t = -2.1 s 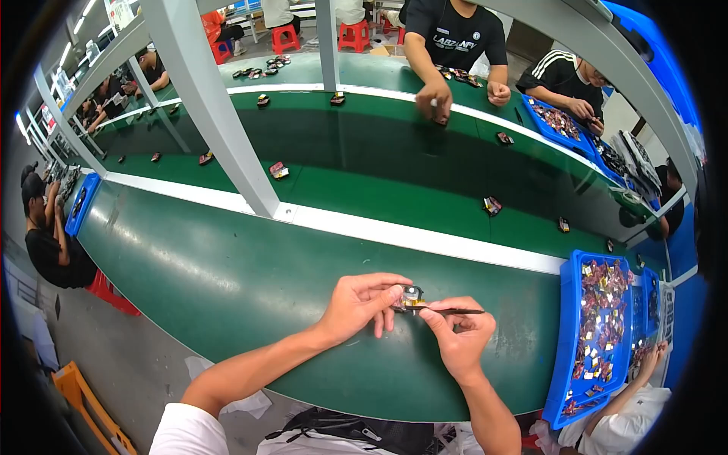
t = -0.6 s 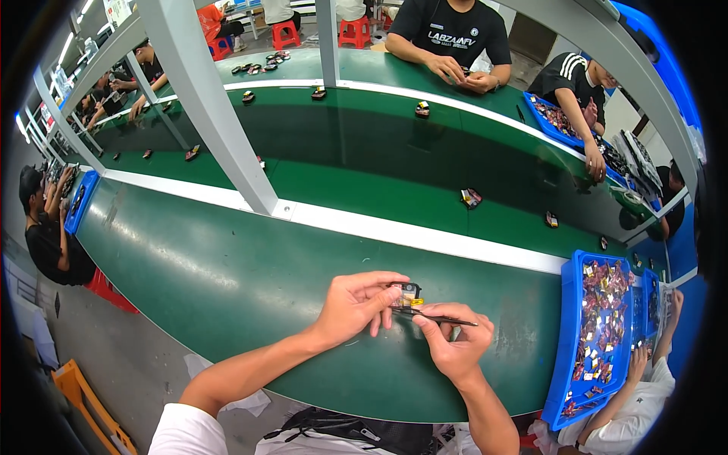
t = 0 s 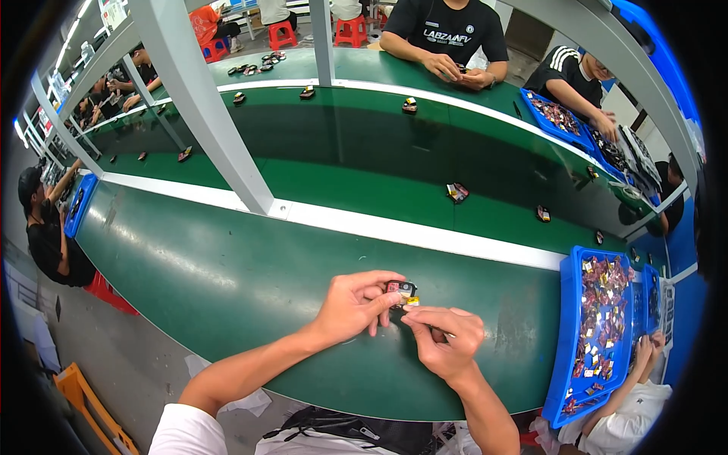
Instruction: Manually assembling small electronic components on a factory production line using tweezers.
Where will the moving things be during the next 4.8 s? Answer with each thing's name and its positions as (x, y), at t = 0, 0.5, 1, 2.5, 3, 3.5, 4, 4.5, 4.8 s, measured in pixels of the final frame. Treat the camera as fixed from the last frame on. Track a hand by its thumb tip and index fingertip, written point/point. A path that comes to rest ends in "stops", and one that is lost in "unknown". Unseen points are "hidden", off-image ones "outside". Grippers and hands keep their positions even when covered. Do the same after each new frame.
black tweezers: (430, 328) (434, 330) (431, 315) (419, 313) (431, 300) (431, 305) (433, 305) (432, 307) (438, 301)
small black electronic module: (402, 295) (427, 304) (357, 182) (280, 179) stops
small black electronic module: (456, 192) (456, 192) (456, 192) (396, 210) (369, 289) (383, 295) (396, 297) (400, 298) (402, 301)
left hand: (397, 296)/(405, 280) (403, 297)/(410, 286) (341, 176)/(337, 173) (386, 201)/(390, 189) (367, 270)/(371, 264) (377, 284)/(377, 280) (388, 288)/(387, 280) (392, 291)/(390, 284) (392, 295)/(393, 287)
right hand: (410, 315)/(414, 316) (416, 319)/(417, 320) (420, 309)/(427, 307) (405, 309)/(413, 308) (414, 303)/(421, 296) stops

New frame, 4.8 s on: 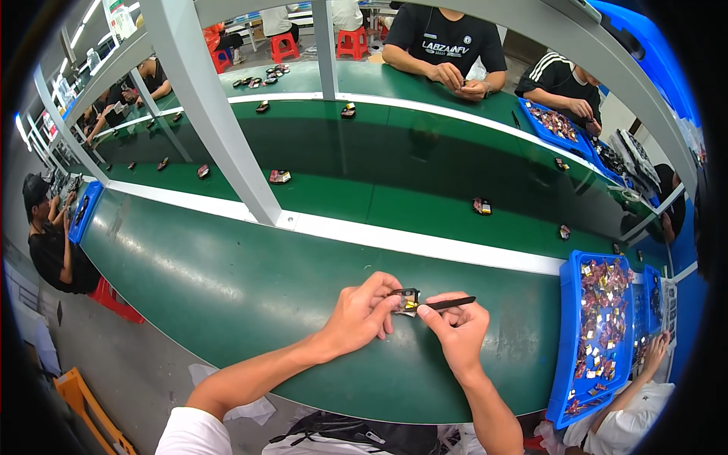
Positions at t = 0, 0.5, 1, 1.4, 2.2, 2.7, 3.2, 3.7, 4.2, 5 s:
black tweezers: (441, 304) (447, 304) (452, 308) (458, 309) (457, 319) (463, 316) (464, 324) (456, 340) (454, 345) (463, 320)
small black electronic module: (406, 301) (412, 301) (415, 301) (422, 301) (430, 298) (437, 298) (447, 300) (449, 302) (452, 306) (369, 158)
left hand: (397, 299)/(397, 291) (401, 301)/(402, 291) (404, 294)/(411, 289) (409, 294)/(417, 291) (413, 295)/(423, 286) (417, 294)/(426, 286) (422, 296)/(431, 287) (433, 304)/(435, 296) (430, 306)/(433, 299) (366, 164)/(358, 156)
right hand: (423, 308)/(429, 301) (430, 308)/(435, 301) (432, 310)/(438, 306) (438, 309)/(445, 305) (436, 313)/(444, 312) (442, 314)/(451, 310) (442, 318)/(450, 314) (442, 327)/(442, 328) (443, 332)/(440, 333) (449, 313)/(458, 311)

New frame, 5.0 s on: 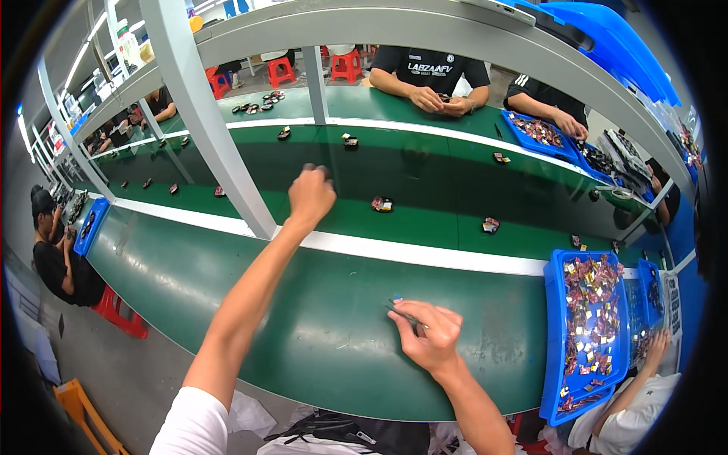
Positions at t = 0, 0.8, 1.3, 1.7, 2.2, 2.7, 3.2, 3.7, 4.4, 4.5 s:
black tweezers: (409, 317) (405, 318) (418, 310) (425, 311) (433, 307) (437, 306) (446, 313) (448, 321) stops
small black electronic module: (322, 174) (293, 198) stops
small black electronic module: (382, 204) (371, 215) (378, 305) (384, 302) (393, 300) (400, 299) (410, 302) (415, 302) (418, 308) (418, 308)
left hand: (330, 181)/(324, 174) (372, 207)/(365, 209) (384, 299)/(381, 300) (388, 300)/(385, 299) (392, 303)/(392, 296) (399, 304)/(397, 296) (402, 299)/(411, 296) (407, 302)/(412, 293) (408, 301)/(416, 300) (408, 300)/(416, 300)
right hand: (396, 311)/(402, 308) (391, 316)/(396, 313) (403, 313)/(410, 308) (408, 316)/(415, 311) (418, 312)/(423, 304) (422, 309)/(428, 305) (427, 315)/(433, 311) (427, 317)/(434, 315) stops

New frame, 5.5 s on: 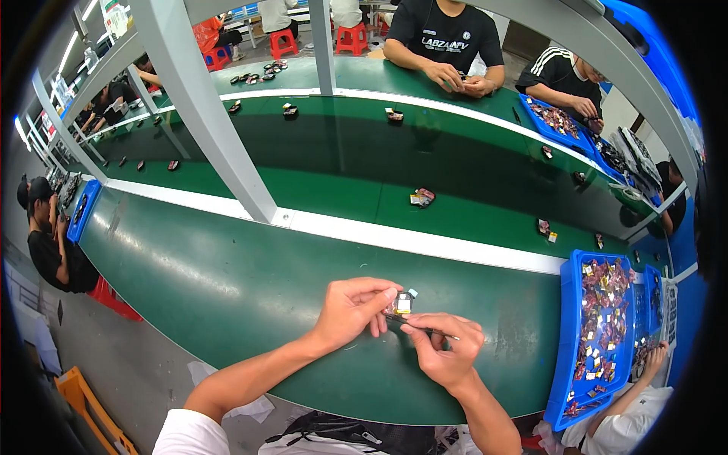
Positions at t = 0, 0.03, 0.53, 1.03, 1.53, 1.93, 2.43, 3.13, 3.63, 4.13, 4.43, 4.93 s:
black tweezers: (429, 330) (429, 330) (427, 339) (430, 339) (435, 337) (443, 320) (439, 321) (451, 312) (449, 317) (460, 312) (460, 313) (462, 329)
small black electronic module: (399, 306) (399, 306) (408, 308) (420, 314) (439, 326) (338, 194) (307, 201) stops
small black electronic module: (422, 198) (422, 198) (422, 198) (422, 198) (422, 198) (422, 198) (403, 203) (417, 337) (415, 327) (430, 328) (434, 328) (436, 329)
left hand: (390, 292)/(399, 289) (390, 292)/(400, 289) (401, 303)/(406, 291) (405, 302)/(407, 293) (408, 290)/(408, 285) (328, 175)/(322, 170) (381, 189)/(388, 183) (385, 281)/(386, 276) (399, 306)/(405, 295) (411, 313)/(417, 297) (413, 314)/(419, 298) (413, 306)/(422, 302)
right hand: (407, 324)/(416, 322) (407, 325)/(415, 322) (410, 326)/(413, 329) (416, 327)/(415, 330) (419, 324)/(423, 326) (431, 313)/(439, 312) (425, 314)/(433, 313) (434, 314)/(442, 308) (432, 318)/(440, 315) (443, 315)/(449, 310) (442, 316)/(448, 310) (440, 325)/(448, 322)

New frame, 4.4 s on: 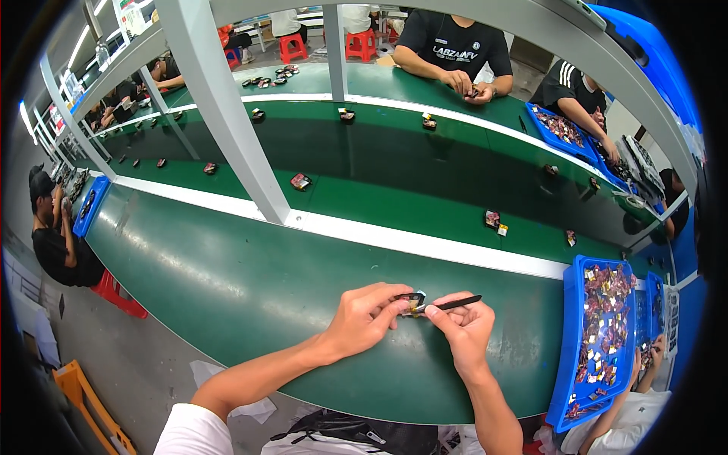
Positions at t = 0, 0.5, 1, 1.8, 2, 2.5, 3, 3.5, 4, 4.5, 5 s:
black tweezers: (448, 305) (450, 319) (452, 321) (452, 324) (450, 327) (447, 332) (445, 335) (444, 339) (455, 319) (447, 321) (448, 322)
small black electronic module: (412, 304) (415, 306) (419, 304) (422, 306) (422, 306) (427, 308) (433, 307) (442, 314) (381, 197) (350, 204) (350, 204)
small black electronic module: (493, 220) (493, 220) (493, 220) (493, 220) (493, 220) (493, 220) (493, 220) (493, 220) (493, 220) (445, 225) (422, 291)
left hand: (403, 304)/(409, 289) (404, 296)/(413, 294) (408, 298)/(416, 291) (409, 299)/(416, 294) (409, 301)/(416, 295) (412, 303)/(417, 299) (416, 305)/(419, 296) (413, 297)/(413, 290) (351, 180)/(347, 176) (422, 207)/(422, 197) (393, 238)/(381, 246)
right hand: (431, 307)/(437, 302) (429, 315)/(436, 312) (431, 316)/(439, 314) (431, 321)/(438, 316) (429, 323)/(436, 318) (428, 327)/(434, 326) (432, 326)/(433, 328) (428, 324)/(431, 326) (440, 315)/(449, 312) (434, 318)/(441, 316) (430, 321)/(439, 316)

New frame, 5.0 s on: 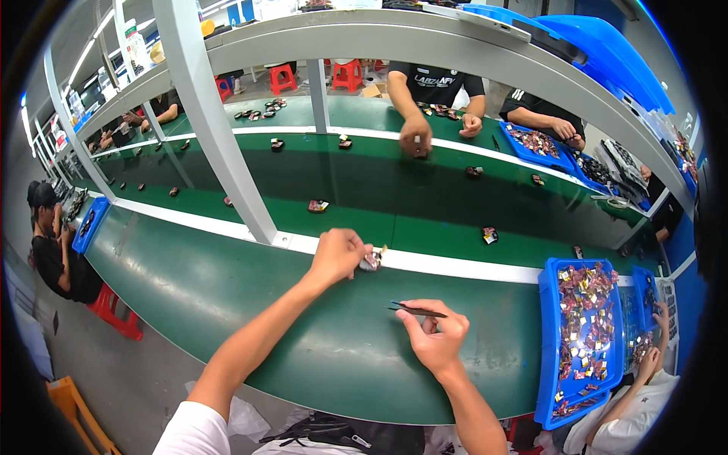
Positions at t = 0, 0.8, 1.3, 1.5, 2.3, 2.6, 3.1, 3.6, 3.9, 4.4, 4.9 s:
black tweezers: (419, 312) (430, 311) (430, 312) (436, 309) (441, 308) (443, 308) (450, 305) (454, 312) (459, 316) (464, 313) (462, 321)
small black electronic module: (370, 259) (380, 297) (387, 299) (389, 299) (397, 302) (398, 301) (408, 297) (419, 299) (421, 299) (425, 299) (429, 298)
left hand: (370, 247)/(361, 255) (382, 298)/(380, 297) (388, 300)/(384, 299) (390, 301)/(387, 300) (394, 302)/(392, 301) (394, 302)/(392, 300) (400, 304)/(405, 296) (404, 303)/(413, 295) (407, 303)/(416, 295) stops
right hand: (402, 312)/(409, 307) (415, 314)/(423, 310) (415, 315)/(421, 309) (419, 313)/(425, 308) (426, 313)/(430, 308) (428, 312)/(432, 307) (436, 309)/(441, 304) (435, 315)/(442, 309) (438, 316)/(446, 313) (445, 314)/(453, 310) (441, 318)/(448, 316)

